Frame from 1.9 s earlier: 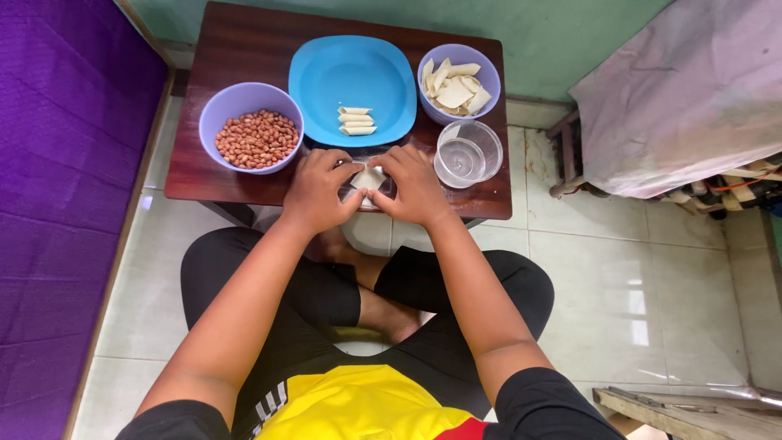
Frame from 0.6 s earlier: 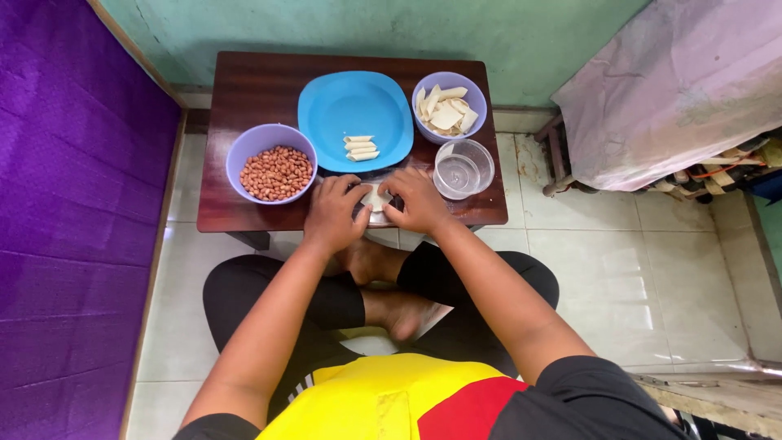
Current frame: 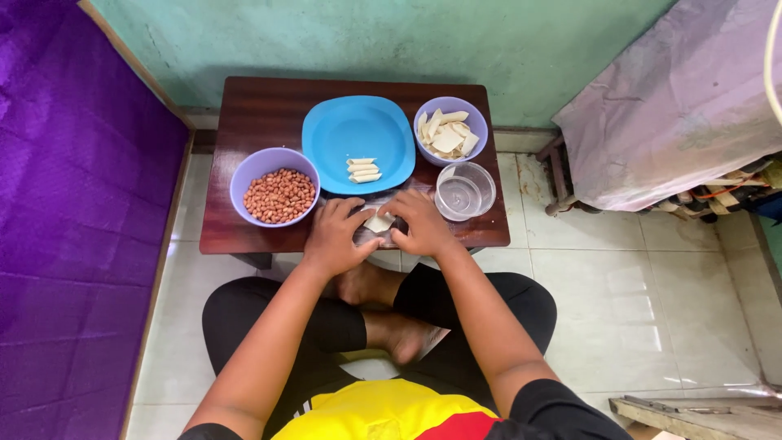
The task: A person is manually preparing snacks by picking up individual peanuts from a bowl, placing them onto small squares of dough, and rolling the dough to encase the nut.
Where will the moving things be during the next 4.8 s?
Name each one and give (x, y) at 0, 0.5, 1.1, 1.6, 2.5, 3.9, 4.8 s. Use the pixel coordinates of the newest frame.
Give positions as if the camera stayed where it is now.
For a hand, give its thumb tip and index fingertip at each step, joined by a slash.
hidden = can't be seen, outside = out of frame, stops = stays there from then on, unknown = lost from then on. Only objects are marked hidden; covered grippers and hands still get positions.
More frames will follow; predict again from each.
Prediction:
left hand: (378, 240)/(373, 213) (378, 232)/(374, 213) (365, 229)/(368, 220) (368, 226)/(371, 220) (368, 231)/(373, 224) stops

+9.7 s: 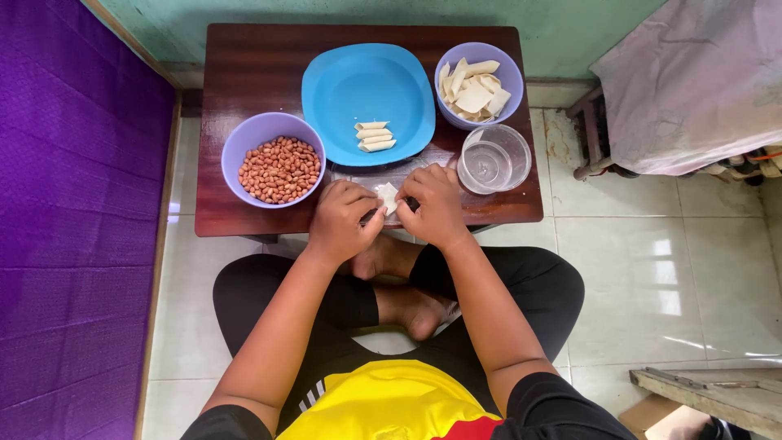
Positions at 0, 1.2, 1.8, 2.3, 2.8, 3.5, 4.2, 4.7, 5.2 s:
reddish peanut: hidden hidden hidden hidden hidden (277, 179) (315, 189) (411, 209) (397, 213)
left hand: (386, 206)/(380, 205) (371, 233)/(374, 224) (258, 189)/(256, 173) (261, 187)/(268, 178) (270, 185)/(269, 179) (278, 184)/(276, 182) (300, 192)/(295, 179) (385, 233)/(384, 216) (392, 219)/(398, 205)
right hand: (397, 202)/(402, 202) (398, 193)/(395, 192) (293, 174)/(284, 165) (288, 179)/(288, 176) (279, 179)/(285, 176) (275, 180)/(277, 175) (316, 190)/(315, 186) (413, 211)/(415, 208) (402, 212)/(404, 209)

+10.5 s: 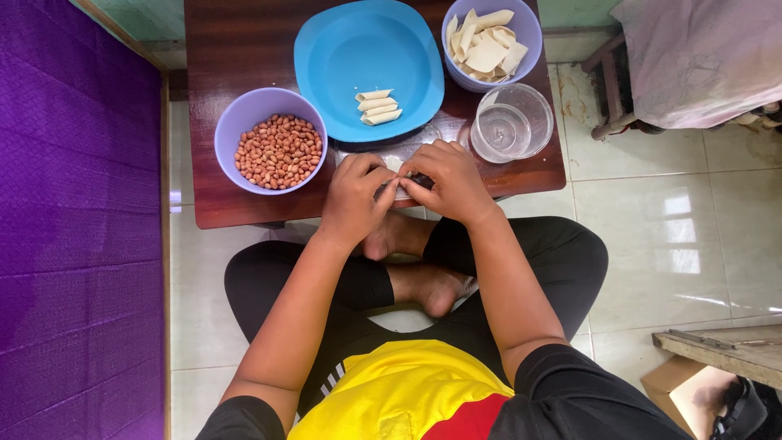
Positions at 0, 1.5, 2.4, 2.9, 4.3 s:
small square of dough: (395, 167) (396, 170) (397, 172) (398, 184) (399, 183)

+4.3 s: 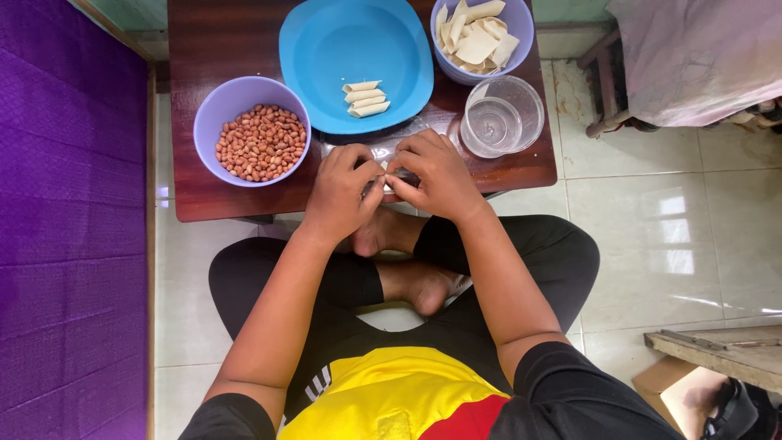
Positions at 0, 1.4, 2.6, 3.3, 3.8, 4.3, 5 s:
small square of dough: (385, 178) (387, 179) (386, 175) (387, 181) (436, 177) (457, 160) (464, 159)
left hand: (381, 180)/(380, 178) (382, 180)/(378, 175) (387, 177)/(378, 173) (389, 183)/(382, 180) (423, 180)/(423, 185) (455, 171)/(450, 168) (464, 171)/(461, 165)
right hand: (387, 179)/(393, 173) (388, 180)/(394, 173) (390, 180)/(393, 168) (396, 180)/(393, 171) (432, 191)/(440, 155) (453, 178)/(478, 130) (459, 172)/(479, 129)

